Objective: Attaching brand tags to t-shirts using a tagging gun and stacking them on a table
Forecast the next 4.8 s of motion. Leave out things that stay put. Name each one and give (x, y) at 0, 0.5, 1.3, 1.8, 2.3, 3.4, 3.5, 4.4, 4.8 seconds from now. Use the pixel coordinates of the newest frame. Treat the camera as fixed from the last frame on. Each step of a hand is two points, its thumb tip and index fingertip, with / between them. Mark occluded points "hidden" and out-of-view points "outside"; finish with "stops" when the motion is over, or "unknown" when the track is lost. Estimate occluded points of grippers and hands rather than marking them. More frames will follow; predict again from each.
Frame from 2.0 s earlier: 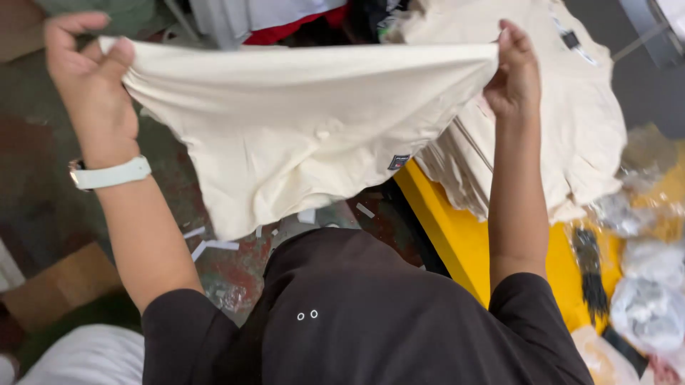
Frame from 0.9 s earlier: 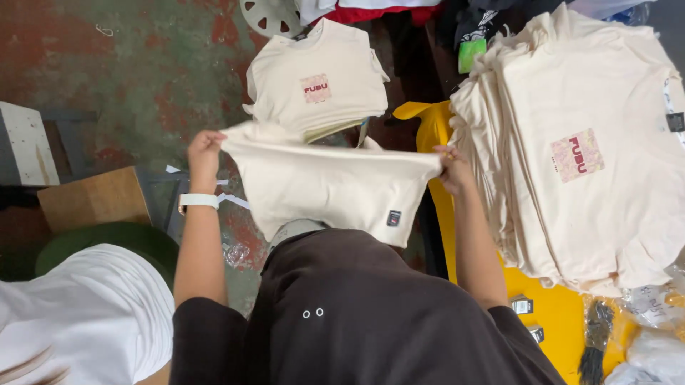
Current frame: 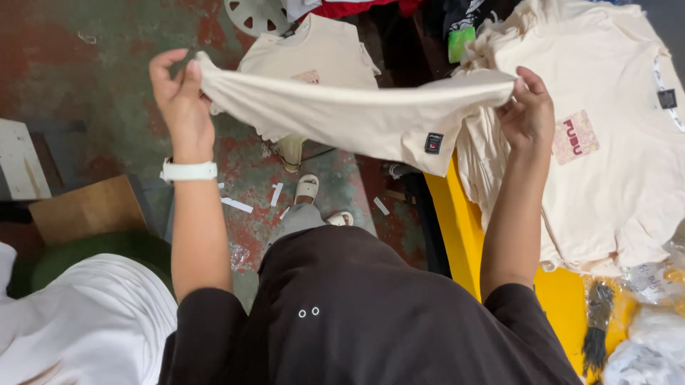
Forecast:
cream FUBU t-shirt: (353, 115) (315, 145) (312, 153) (297, 1) (316, 63) stops
black and white FUBU hang tags: hidden hidden hidden hidden hidden hidden hidden (555, 340) (614, 312)
left hand: (189, 65)/(176, 61) (182, 99)/(168, 84) (187, 134)/(176, 127) (168, 31)/(170, 16) (289, 147)/(288, 143) (535, 295)/(529, 292) (537, 301)/(532, 298) (571, 300)/(576, 299) (629, 308)/(647, 308)
right hand: (517, 85)/(524, 72) (458, 81)/(460, 73) (417, 105)/(416, 92) outside (377, 151)/(373, 148) (520, 301)/(530, 300) (525, 302)/(534, 302) (559, 331)/(558, 334) (573, 356)/(570, 359)

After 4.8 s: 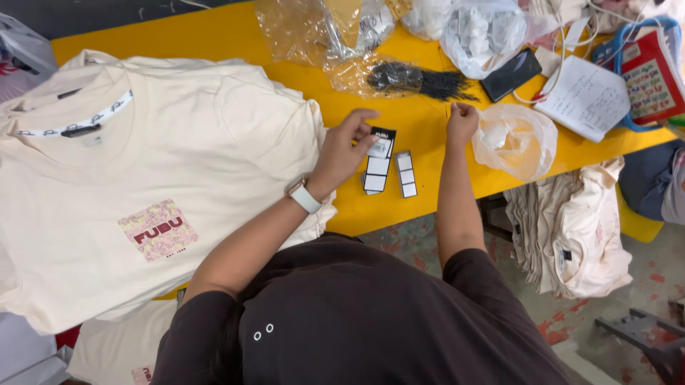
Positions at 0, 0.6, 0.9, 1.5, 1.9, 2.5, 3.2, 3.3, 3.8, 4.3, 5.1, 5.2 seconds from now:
black and white FUBU hang tags: (378, 158) (317, 184) (296, 192) (319, 214) (313, 261) (332, 267) (66, 327) (41, 328) outside outside outside outside
thin black tag string: hidden hidden hidden (444, 121) (447, 121) (396, 205) (218, 191) (185, 181) (103, 204) (90, 203) (106, 207) (94, 193)
left hand: (375, 136)/(375, 117) (338, 151)/(340, 135) (312, 158)/(312, 141) (329, 174)/(333, 160) (330, 202)/(341, 194) (348, 208)/(355, 200) (187, 217)/(184, 206) (173, 215)/(164, 200) (91, 206)/(85, 194) (74, 208)/(71, 199) (79, 232)/(86, 237) (81, 221)/(84, 227)
right hand: (453, 101)/(456, 104) (486, 52)/(488, 50) (492, 69)/(496, 64) (444, 119)/(451, 109) (451, 117)/(449, 117) (405, 207)/(400, 205) (264, 178)/(264, 176) (251, 154)/(246, 151) (103, 203)/(103, 203) (98, 198)/(98, 204) (127, 197)/(127, 196) (118, 178)/(120, 180)

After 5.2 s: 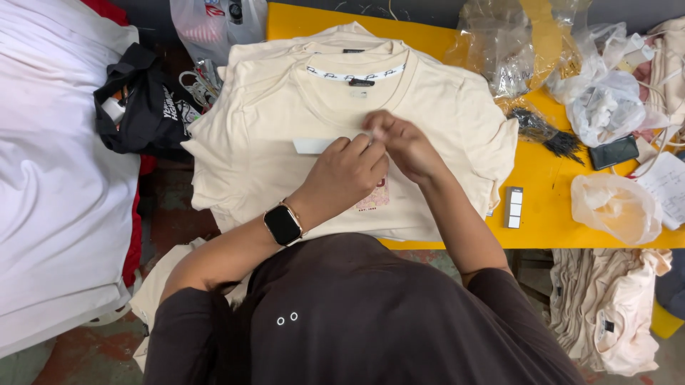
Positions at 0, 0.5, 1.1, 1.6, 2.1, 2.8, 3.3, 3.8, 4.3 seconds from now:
black and white FUBU hang tags: (321, 145) (366, 111) (366, 111) (366, 111) (366, 111) (366, 111) (343, 117) (341, 131) (353, 141)
thin black tag string: (377, 137) (386, 109) (381, 98) (384, 108) (390, 134) (369, 111) (340, 90) (337, 97) (339, 109)
left hand: (378, 156)/(379, 162) (342, 95)/(353, 73) (359, 90)/(363, 90) (360, 91)/(361, 92) (365, 108)/(369, 103) (370, 150)/(380, 155) (333, 98)/(340, 96) (337, 101)/(343, 101) (261, 161)/(258, 155)
right hand: (381, 132)/(377, 133) (381, 85)/(380, 80) (382, 88)/(396, 81) (373, 96)/(376, 77) (375, 105)/(388, 84) (341, 86)/(339, 84) (344, 83)/(342, 83) (340, 87)/(338, 96) (483, 147)/(496, 150)

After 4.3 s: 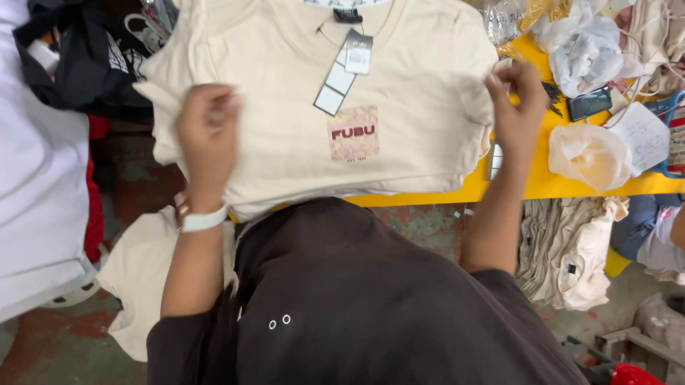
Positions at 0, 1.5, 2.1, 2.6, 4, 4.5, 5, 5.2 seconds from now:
cream FUBU t-shirt: (337, 102) (262, 239) (254, 292) (206, 326) (161, 285) stops
black and white FUBU hang tags: (344, 73) hidden hidden (270, 371) hidden hidden hidden hidden
right hand: (484, 81)/(498, 83) (412, 87)/(414, 70) (297, 235)/(289, 214) (184, 244)/(172, 257) outside outside (507, 145)/(513, 132) (509, 142)/(514, 136)

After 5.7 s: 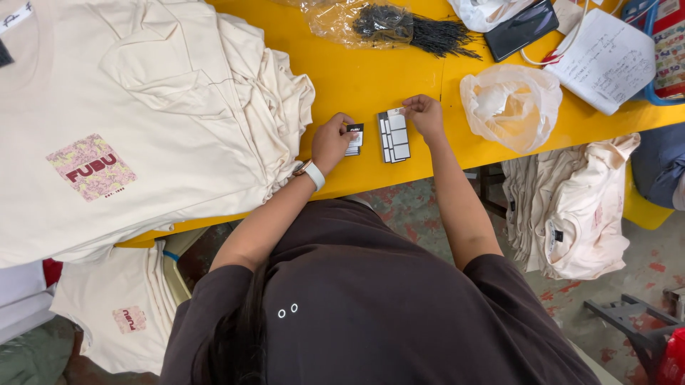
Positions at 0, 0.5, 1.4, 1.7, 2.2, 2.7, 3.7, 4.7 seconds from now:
black and white FUBU hang tags: (397, 134) (378, 146) (378, 151) (343, 159) (153, 179) (68, 145) (36, 146) hidden
thin black tag string: hidden hidden (482, 103) (353, 138) (90, 149) (20, 117) (0, 122) outside
left hand: (354, 133)/(353, 125) (383, 132)/(382, 124) (371, 153)/(373, 153) (320, 163)/(323, 164) (119, 182)/(110, 172) (22, 128)/outside outside outside
right hand: (401, 111)/(402, 104) (398, 119)/(399, 115) (484, 105)/(478, 100) (354, 144)/(363, 134) (98, 142)/(98, 133) (20, 115)/(19, 105) (2, 122)/(0, 121) outside

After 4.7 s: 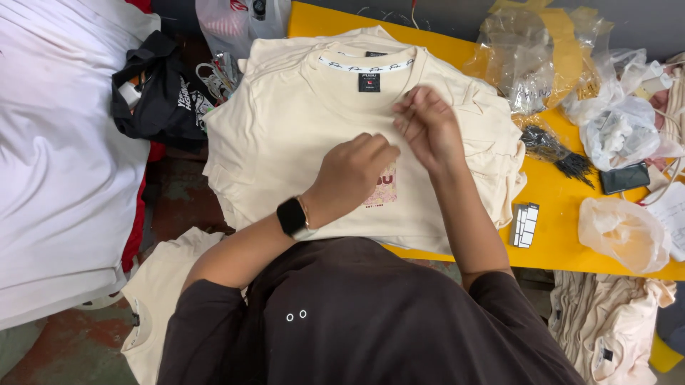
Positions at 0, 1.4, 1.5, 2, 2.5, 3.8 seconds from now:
black and white FUBU hang tags: hidden (380, 147) (380, 147) (380, 147) (380, 147) (366, 142)
thin black tag string: (398, 126) (407, 141) (411, 137) (394, 116) (370, 86) (359, 100)
left hand: (385, 155)/(389, 155) (374, 86)/(375, 86) (380, 101)/(381, 100) (397, 154)/(413, 153) (379, 103)/(382, 104) (349, 100)/(354, 105)
right hand: (412, 95)/(410, 102) (391, 98)/(394, 78) (387, 92)/(390, 78) (364, 82)/(366, 71) (363, 72)/(354, 69) (356, 94)/(356, 96)

